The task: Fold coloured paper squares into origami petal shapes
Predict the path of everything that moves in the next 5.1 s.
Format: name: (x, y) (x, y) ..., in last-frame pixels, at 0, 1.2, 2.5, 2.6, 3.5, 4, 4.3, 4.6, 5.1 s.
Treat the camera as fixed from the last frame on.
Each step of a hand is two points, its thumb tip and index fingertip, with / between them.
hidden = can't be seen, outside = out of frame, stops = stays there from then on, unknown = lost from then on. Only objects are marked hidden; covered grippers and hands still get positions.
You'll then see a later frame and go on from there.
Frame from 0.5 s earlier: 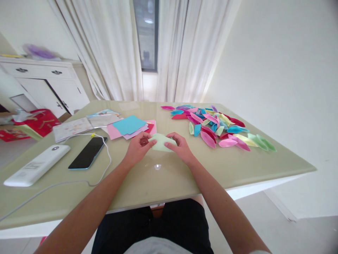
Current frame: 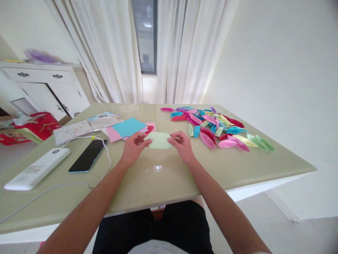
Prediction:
left hand: (153, 140)/(147, 137) (148, 136)/(150, 139) (152, 139)/(152, 139) (152, 139)/(152, 139) (150, 137)/(150, 136) (150, 137)/(151, 135) (150, 139)/(152, 136) (152, 142)/(155, 140) (154, 142)/(153, 140)
right hand: (168, 139)/(173, 139) (172, 136)/(172, 136) (170, 137)/(171, 138) (170, 137)/(171, 138) (171, 136)/(173, 137) (171, 136)/(172, 137) (171, 136)/(172, 137) (172, 135)/(174, 136) (174, 135)/(173, 134)

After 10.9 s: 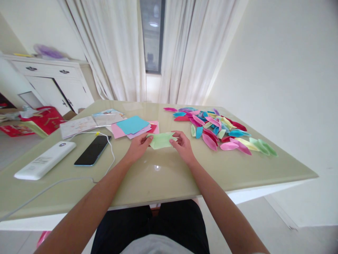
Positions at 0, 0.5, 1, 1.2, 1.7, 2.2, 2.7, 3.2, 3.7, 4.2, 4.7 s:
light green origami paper: (162, 140) (165, 142) (163, 139) (165, 137) (163, 142) (160, 145) (162, 143) (163, 145) (165, 146) (168, 146) (170, 144)
left hand: (155, 136)/(156, 138) (158, 144)/(155, 136) (153, 137)/(155, 136) (150, 138)/(155, 136) (154, 137)/(152, 138) (153, 138)/(154, 136) (152, 136)/(151, 136) (156, 142)/(152, 140) (155, 148)/(155, 145) (155, 141)/(152, 142) (155, 142)/(152, 143)
right hand: (170, 140)/(171, 133) (172, 136)/(177, 146) (173, 136)/(173, 144) (172, 136)/(171, 143) (169, 140)/(169, 146) (168, 141)/(169, 147) (170, 139)/(170, 142) (170, 138)/(170, 141) (171, 138)/(170, 141) (175, 133)/(175, 135) (176, 130)/(176, 133)

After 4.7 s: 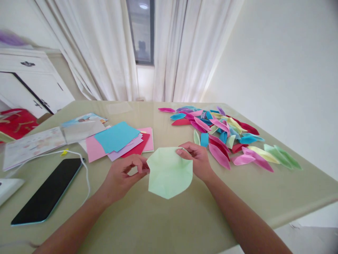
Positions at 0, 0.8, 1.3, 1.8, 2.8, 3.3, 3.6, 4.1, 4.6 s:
light green origami paper: (169, 173) (169, 177) (172, 178) (164, 163) (160, 169) (158, 171) (159, 172) (166, 178) (166, 185)
left hand: (147, 169)/(141, 175) (147, 172)/(150, 174) (149, 174)/(155, 174) (149, 169)/(153, 165) (151, 176)/(155, 169) (152, 171)/(151, 164) (151, 169)/(148, 165) (152, 175)/(157, 173) (152, 177)/(160, 172)
right hand: (177, 150)/(177, 152) (175, 156)/(175, 158) (174, 158)/(175, 160) (198, 142)/(182, 142) (157, 184)/(157, 183) (158, 181)/(154, 182) (159, 176)/(161, 176) (161, 178)/(161, 176) (162, 179)/(163, 177)

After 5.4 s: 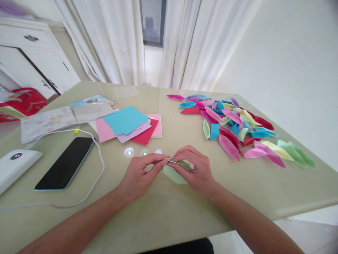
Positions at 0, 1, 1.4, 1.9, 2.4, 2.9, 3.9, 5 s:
light green origami paper: (176, 170) (176, 173) (178, 173) (177, 174) (176, 171) (171, 149) (170, 161) (169, 162)
left hand: (165, 161)/(170, 158) (159, 153)/(166, 148) (165, 164)/(167, 158) (163, 156)/(164, 154) (162, 155)/(164, 155) (155, 146)/(155, 141) (166, 164)/(168, 158) (176, 174)/(177, 170)
right hand: (171, 164)/(172, 162) (172, 157)/(171, 158) (171, 158)/(170, 158) (171, 158)/(170, 157) (171, 156)/(171, 157) (177, 150)/(179, 154) (178, 159)/(172, 160) (178, 155)/(175, 163)

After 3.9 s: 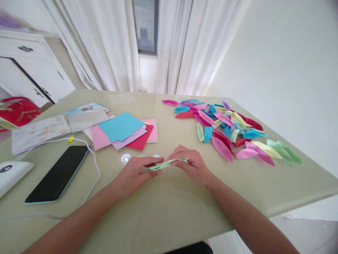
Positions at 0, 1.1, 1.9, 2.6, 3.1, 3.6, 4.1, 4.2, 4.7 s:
light green origami paper: (165, 165) (163, 166) (163, 151) (158, 145) (162, 153) stops
left hand: (161, 169)/(164, 163) (171, 178)/(172, 174) (158, 156)/(158, 157) (154, 152)/(154, 151) (158, 161)/(159, 158) (156, 157)/(158, 153) (158, 158)/(160, 155) (158, 157)/(160, 157) (154, 154)/(159, 157)
right hand: (171, 163)/(167, 164) (171, 159)/(170, 167) (175, 146)/(175, 152) (175, 146)/(174, 147) (174, 148)/(174, 149) (175, 146)/(178, 138) (173, 148)/(171, 164) (174, 147)/(172, 163) (179, 143)/(175, 158)

